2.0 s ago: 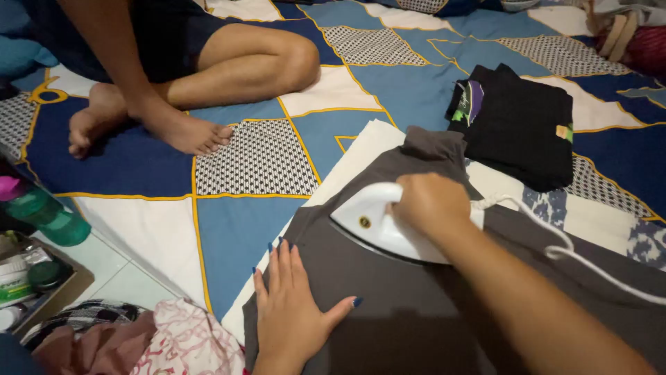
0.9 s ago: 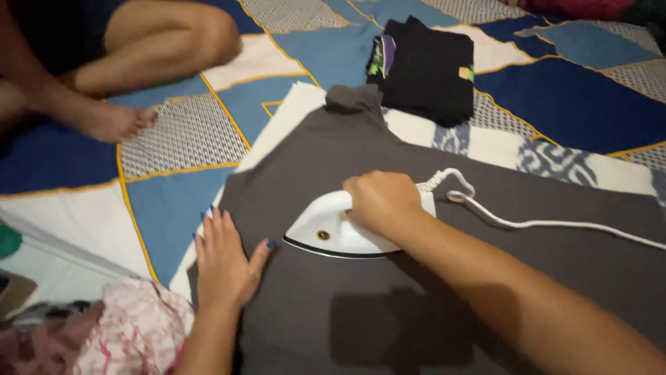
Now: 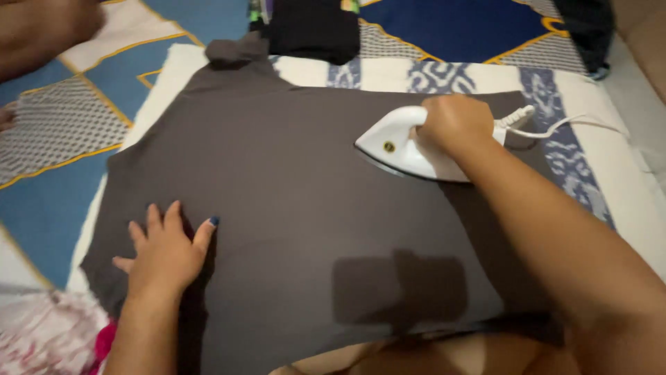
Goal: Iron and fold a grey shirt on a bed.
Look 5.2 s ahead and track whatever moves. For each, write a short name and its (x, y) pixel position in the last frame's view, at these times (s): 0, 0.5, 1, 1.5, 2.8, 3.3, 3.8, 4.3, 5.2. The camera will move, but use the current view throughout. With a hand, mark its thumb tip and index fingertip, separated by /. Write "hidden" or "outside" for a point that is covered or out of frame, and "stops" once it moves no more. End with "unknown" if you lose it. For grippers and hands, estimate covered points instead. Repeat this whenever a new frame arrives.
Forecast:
white electric iron: (425, 148) (556, 196) (530, 157) (495, 236) (578, 257) (589, 228) (562, 194) (514, 130) (394, 124)
left hand: (212, 224)/(173, 203) (380, 211)/(354, 159) (374, 221)/(349, 170) (371, 217)/(347, 172) (479, 199)/(471, 159) (462, 249)/(466, 204) (378, 237)/(368, 184) (264, 200)/(231, 170) (241, 200)/(210, 173)
right hand: (415, 134)/(427, 124) (554, 190)/(565, 185) (533, 148)/(539, 139) (509, 206)/(502, 201) (579, 253)/(585, 244) (608, 223)/(619, 217) (582, 157)/(568, 161) (491, 107)/(523, 98) (367, 84)/(394, 100)

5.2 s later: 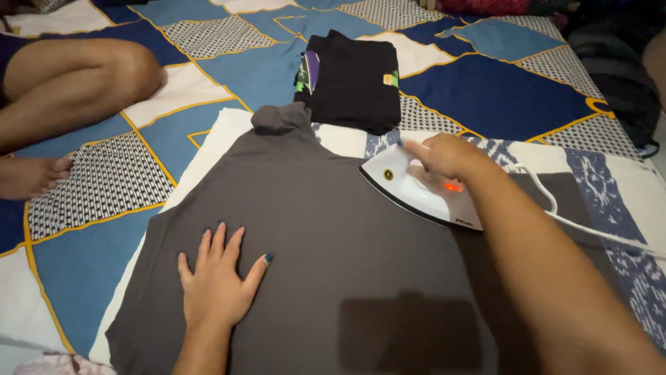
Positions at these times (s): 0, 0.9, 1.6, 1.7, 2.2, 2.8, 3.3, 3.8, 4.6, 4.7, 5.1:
white electric iron: (427, 187) (417, 209) (415, 211) (415, 211) (409, 216) (329, 193) (266, 173) (275, 175) (602, 267) (612, 268) (574, 220)
left hand: (266, 260)/(238, 229) (263, 261)/(235, 231) (262, 260)/(235, 231) (262, 261)/(236, 231) (261, 259)/(237, 231) (200, 255)/(165, 232) (126, 308)/(100, 269) (148, 297)/(114, 259) (230, 232)/(182, 206) (304, 214)/(272, 176) (417, 259)/(395, 207)
right hand: (401, 148)/(427, 163) (429, 216)/(409, 174) (423, 214)/(420, 180) (425, 218)/(423, 180) (401, 207)/(409, 195) (325, 183)/(327, 172) (254, 162)/(266, 151) (258, 167)/(275, 154) (601, 253)/(617, 250) (606, 256)/(621, 254) (578, 205)/(586, 198)

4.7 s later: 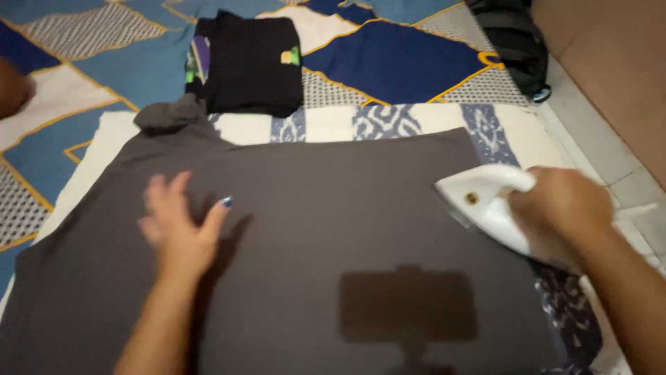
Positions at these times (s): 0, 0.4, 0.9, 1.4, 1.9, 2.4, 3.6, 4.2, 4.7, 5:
white electric iron: (510, 211) (479, 174) (529, 120) (556, 116) (533, 109) (533, 109) (639, 146) (594, 162) (591, 154) (524, 163)
left hand: (224, 211)/(183, 177) (346, 235)/(321, 189) (347, 234)/(321, 191) (345, 234)/(321, 189) (301, 201)/(273, 161) (186, 197)/(166, 181) (182, 199)/(162, 187) (180, 199)/(163, 189) (182, 199)/(164, 186) (186, 196)/(169, 181)
right hand: (504, 201)/(517, 198) (480, 160)/(487, 153) (545, 107)/(564, 101) (566, 118)/(574, 118) (546, 152)/(559, 135) (539, 109)/(567, 87) outside (612, 165)/(616, 154) (603, 185)/(641, 172) (452, 232)/(455, 214)

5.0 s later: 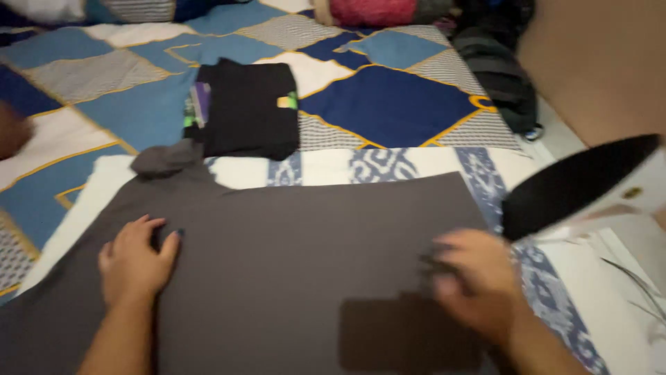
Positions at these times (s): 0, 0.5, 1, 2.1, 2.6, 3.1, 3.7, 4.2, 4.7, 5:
grey shirt: (291, 281) (286, 275) (286, 262) (335, 339) (336, 341) (329, 332) (341, 320) (280, 326) (280, 335) (292, 338)
left hand: (174, 237)/(158, 220) (147, 195)/(115, 184) (91, 182)/(95, 174) (91, 353)/(84, 332) outside (64, 273)/(42, 285) (71, 253)/(68, 269) (82, 250)/(79, 275) unknown
right hand: (445, 276)/(448, 258) (401, 190)/(403, 174) (428, 206)/(433, 197) (509, 304)/(494, 283) (512, 297)/(496, 278) (516, 278)/(509, 274) (497, 238)/(505, 240) (492, 266)/(488, 254) (472, 285)/(487, 253) (406, 288)/(406, 249)

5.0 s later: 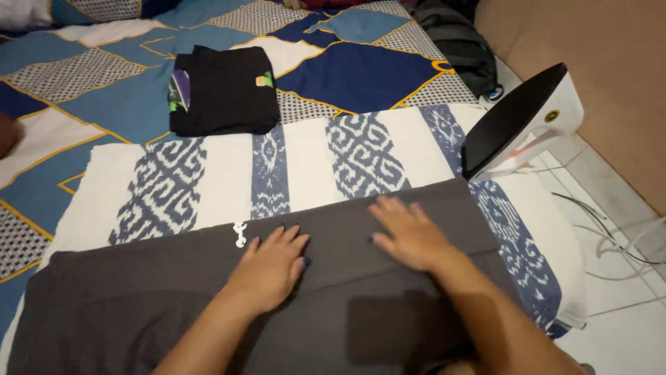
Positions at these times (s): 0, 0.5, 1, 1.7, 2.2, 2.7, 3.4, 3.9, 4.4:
white electric iron: (520, 125) (520, 125) (514, 121) (428, 183) (394, 215) (358, 202) (301, 238) (283, 230) (274, 220)
left hand: (292, 257)/(298, 236) (182, 269)/(179, 237) (83, 286)/(48, 267) (67, 275)/(52, 288) (182, 280)/(166, 249) (177, 280)/(158, 252) (175, 280)/(158, 254) (171, 278)/(161, 257) (168, 277)/(160, 257)
right hand: (378, 238)/(377, 205) (463, 235)/(486, 203) (534, 132)/(542, 124) (436, 178)/(437, 171) (415, 207)/(417, 197) (374, 193)/(375, 184) (313, 218)/(314, 214) (292, 223)/(291, 212) (276, 204)/(276, 198)

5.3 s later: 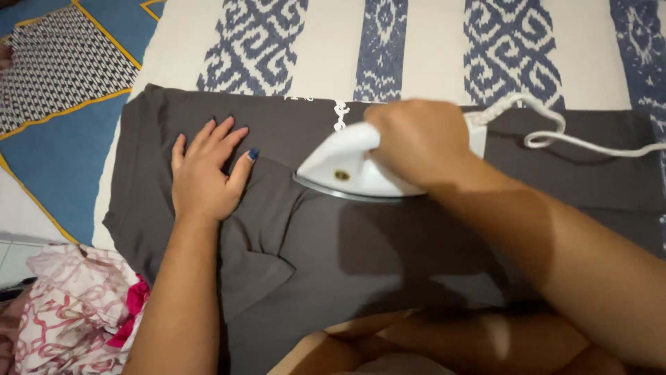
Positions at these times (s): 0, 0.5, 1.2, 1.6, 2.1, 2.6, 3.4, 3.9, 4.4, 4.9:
white electric iron: (380, 161) (413, 140) (486, 177) (657, 206) (402, 163) (604, 167) (544, 154) (404, 156) (337, 124) (276, 92)
left hand: (250, 154)/(244, 130) (250, 155)/(244, 131) (249, 156)/(246, 131) (249, 156)/(246, 130) (245, 154)/(241, 128) (246, 154)/(243, 128) (218, 150)/(211, 123) (167, 145)/(162, 113) (168, 140)/(158, 112) (148, 79)/(145, 86)
right hand: (368, 140)/(371, 130) (400, 131)/(403, 119) (488, 161)/(495, 152) (664, 198)/outside (397, 147)/(404, 141) (609, 154)/(616, 146) (559, 141)/(561, 127) (408, 135)/(409, 123) (323, 112)/(330, 98) (257, 73)/(265, 60)

